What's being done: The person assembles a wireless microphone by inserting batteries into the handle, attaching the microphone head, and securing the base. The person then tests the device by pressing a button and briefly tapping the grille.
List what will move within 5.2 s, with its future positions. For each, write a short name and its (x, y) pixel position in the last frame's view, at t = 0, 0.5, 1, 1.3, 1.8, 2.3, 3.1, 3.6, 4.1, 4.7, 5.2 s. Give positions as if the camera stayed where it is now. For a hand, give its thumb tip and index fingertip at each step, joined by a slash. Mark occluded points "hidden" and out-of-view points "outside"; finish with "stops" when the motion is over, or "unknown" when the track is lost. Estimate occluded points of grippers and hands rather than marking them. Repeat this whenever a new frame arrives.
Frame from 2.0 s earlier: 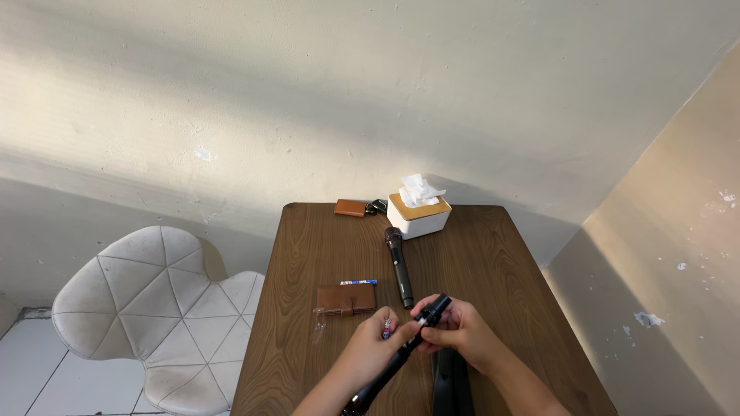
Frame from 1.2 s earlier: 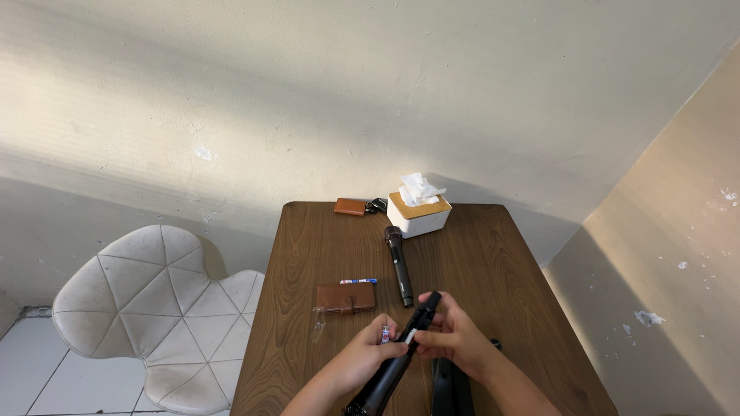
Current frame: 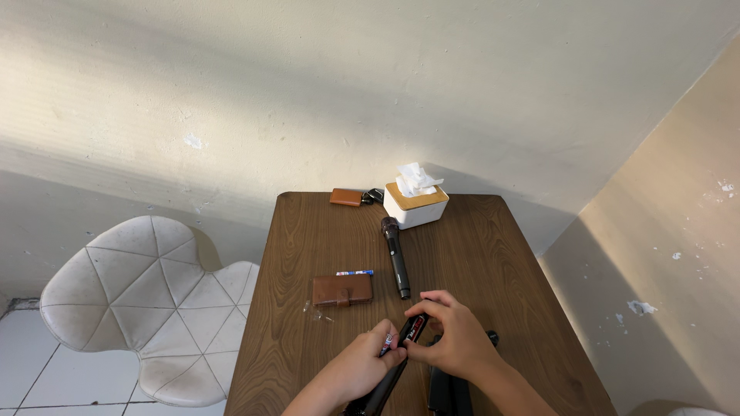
black wireless microphone with orange button: (384, 376) (383, 371) (353, 335) (342, 322) (343, 313) (353, 316) (374, 344) (381, 343) (381, 343) (379, 336) (352, 328)
red and black battery: (415, 328) (409, 300) (405, 280) (383, 270) (369, 267) (367, 276) stops
blue and white battery: (386, 344) (378, 340) (334, 324) (321, 324) (324, 320) (331, 325) (369, 311) (399, 293) (392, 302) (381, 310) (353, 301)
left hand: (404, 350)/(389, 349) (397, 344)/(382, 345) (350, 322)/(339, 326) (336, 320)/(326, 325) (338, 314)/(328, 318) (352, 320)/(337, 320) (383, 333)/(360, 300) (385, 333)/(383, 303) (384, 326)/(385, 296) (378, 317)/(379, 293) (350, 306)/(349, 286)
right hand: (407, 348)/(409, 314) (416, 308)/(409, 310) (404, 281)/(398, 283) (379, 275)/(380, 274) (370, 267)/(369, 265) (370, 259)/(366, 254) (371, 307)/(375, 294) (409, 289)/(409, 277) (393, 296)/(397, 285) (388, 312)/(382, 294) (370, 300)/(353, 296)

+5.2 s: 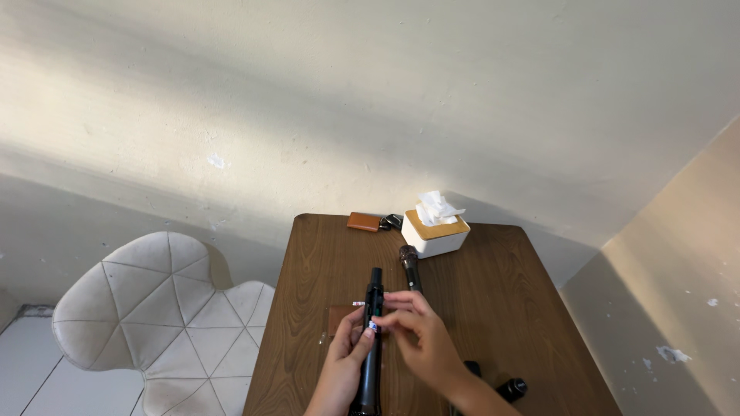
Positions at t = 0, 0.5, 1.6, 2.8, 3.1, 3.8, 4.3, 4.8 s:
black wireless microphone with orange button: (370, 352) (344, 340) (363, 337) (393, 370) (389, 403) (387, 355) stops
blue and white battery: (373, 326) (345, 326) (363, 333) (397, 350) hidden hidden hidden hidden
blue and white battery: (385, 302) (386, 302) (401, 300) (400, 327) (401, 357) hidden hidden hidden
left hand: (369, 330)/(369, 308) (342, 329)/(341, 311) (359, 336)/(360, 315) (393, 352)/(395, 326) (386, 354)/(405, 350) (393, 368)/(384, 336) stops
right hand: (391, 326)/(375, 321) (398, 304)/(391, 302) (398, 294)/(402, 282) (422, 356)/(408, 324) (427, 380)/(401, 366) (415, 393)/(403, 390) stops

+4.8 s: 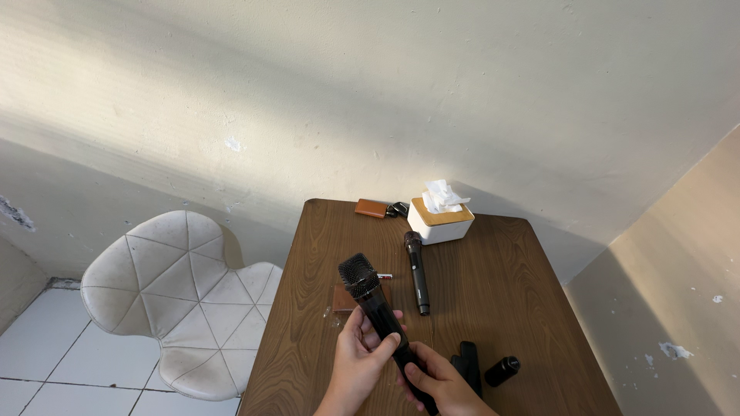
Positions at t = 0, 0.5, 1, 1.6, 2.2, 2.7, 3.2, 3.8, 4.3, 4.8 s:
black wireless microphone with orange button: (385, 325) (385, 325) (385, 326) (385, 327) (386, 327) (385, 327) (385, 328) (389, 333) (380, 366) (374, 361)
left hand: (393, 335)/(384, 303) (392, 336)/(385, 306) (392, 336)/(385, 306) (392, 338)/(385, 307) (391, 339)/(384, 308) (391, 338)/(383, 308) (389, 339)/(382, 307) (364, 313)/(384, 309) (348, 335)/(340, 336) (357, 339)/(343, 325)
right hand: (408, 362)/(397, 358) (406, 362)/(396, 360) (406, 362)/(397, 359) (405, 364)/(396, 361) (403, 363)/(394, 360) (403, 367)/(394, 360) (402, 368)/(394, 361) (411, 364)/(401, 359) (406, 391)/(394, 385) (398, 399)/(398, 388)

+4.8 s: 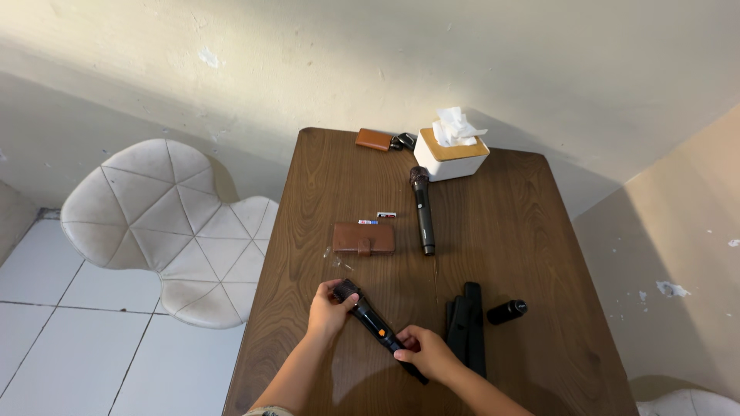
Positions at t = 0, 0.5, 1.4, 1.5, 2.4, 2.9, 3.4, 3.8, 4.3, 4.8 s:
black wireless microphone with orange button: (376, 326) (369, 293) (370, 286) (372, 294) (411, 410) stops
black wireless microphone with purplish grille: (424, 210) (424, 210) (430, 229) (435, 245) (374, 341) (364, 333) (367, 333) (363, 333) (328, 314) (331, 312)
black microphone battery cover: (427, 235) (427, 235) (437, 261) (443, 283) (408, 376) (406, 369) (410, 371) (411, 372) (456, 380) (455, 359)
left hand: (356, 297)/(340, 282) (360, 291)/(342, 276) (354, 291)/(336, 277) (353, 292)/(334, 278) (375, 303)/(364, 311) (365, 292)/(353, 301) (368, 293)/(356, 304) (364, 293)/(352, 300) (314, 272)/(310, 292) (312, 279)/(316, 288)
right hand: (397, 355)/(396, 344) (396, 342)/(399, 330) (437, 261)/(433, 252) (443, 287)/(437, 268) (379, 385)/(392, 385) (396, 347)/(380, 350) (392, 355)/(380, 315) (395, 373)/(385, 309) (426, 365)/(415, 326) (435, 319)/(425, 308)

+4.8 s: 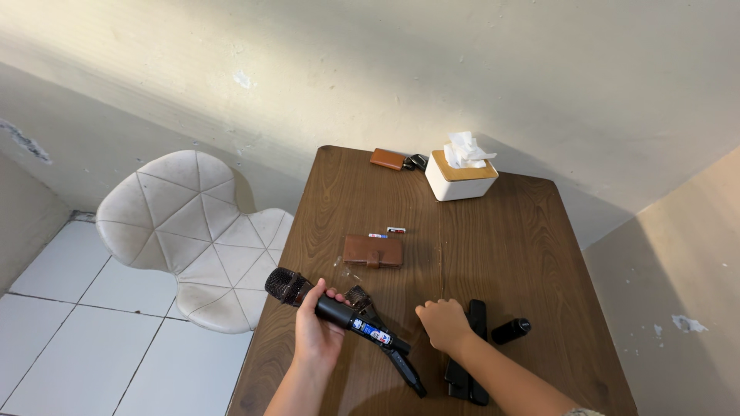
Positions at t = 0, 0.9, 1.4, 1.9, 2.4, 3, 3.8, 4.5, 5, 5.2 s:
black wireless microphone with purplish grille: (336, 312) (344, 319) (379, 327) (384, 347) (384, 358) (388, 362) (393, 363) (395, 367) (402, 368) (400, 362)
black microphone battery cover: (456, 370) (440, 313) stops
blue and white battery: (379, 336) (389, 333) (415, 314) (408, 326) (401, 339) (401, 340) (400, 298) hidden hidden hidden
blue and white battery: (362, 327) (368, 328) (395, 320) (392, 334) (389, 349) (394, 351) (398, 352) (414, 341) (426, 330) (423, 322)
left hand: (320, 281)/(323, 290) (321, 294)/(327, 301) (353, 318)/(397, 350) (411, 321)/(408, 315) (409, 320)/(406, 325) (408, 321)/(413, 321) (395, 293)/(401, 289) (417, 335)/(406, 353) (412, 342)/(426, 358) (410, 329)/(419, 348)
right hand: (438, 331)/(428, 319) (401, 358)/(399, 313) (418, 320)/(415, 304) (410, 335)/(406, 312) (412, 344)/(407, 321) (414, 342)/(408, 322) (422, 342)/(415, 324) (430, 333)/(420, 321) (437, 319)/(424, 305) (426, 331)/(441, 282)

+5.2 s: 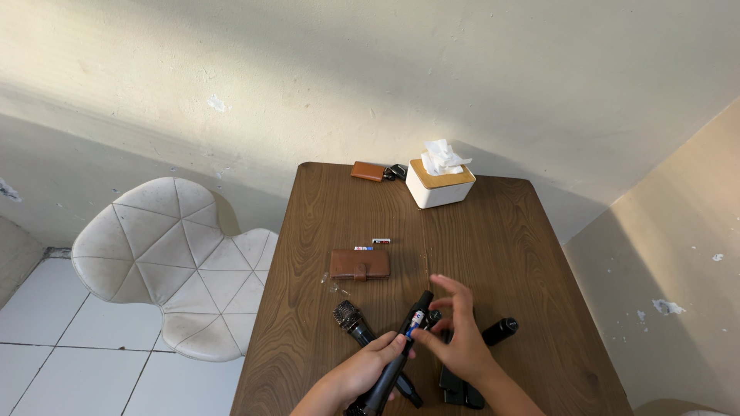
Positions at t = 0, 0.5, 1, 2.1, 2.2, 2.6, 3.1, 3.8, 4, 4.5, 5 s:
black wireless microphone with orange button: (370, 343) (370, 343) (370, 343) (385, 327) (385, 326) (388, 329) (360, 345) (367, 339) (368, 340) (364, 338) (359, 336)
black wireless microphone with purplish grille: (392, 367) (388, 374) (377, 376) (348, 378) (346, 377) (340, 384) stops
blue and white battery: hidden hidden hidden (396, 351) (393, 347) (399, 343) (374, 359) (376, 355) (376, 354) (374, 349) (372, 350)
blue and white battery: hidden hidden hidden hidden (402, 363) (409, 359) (388, 374) (385, 375) (386, 375) (386, 365) (384, 362)
blue and white battery: (414, 325) (415, 333) (424, 314) (415, 349) (420, 350) (428, 345) (406, 354) (392, 365) (396, 369) (401, 363) (399, 338)
left hand: (402, 333)/(413, 351) (402, 339)/(408, 357) (400, 342)/(405, 361) (366, 405)/(369, 372) (365, 404)/(369, 371) (374, 374)/(363, 352) (346, 308)/(357, 324) (361, 295)/(365, 313) (362, 294)/(366, 316) (353, 294)/(361, 317) (351, 298)/(352, 313)
right hand: (417, 333)/(428, 283) (407, 350)/(409, 325) (436, 301)/(420, 310) (401, 367)/(414, 357) (402, 360)/(414, 353) (415, 354)/(425, 350) (395, 371)/(403, 361) (396, 392)/(382, 360) (400, 389)/(391, 364) (393, 375)/(397, 360) (386, 373)/(393, 349)

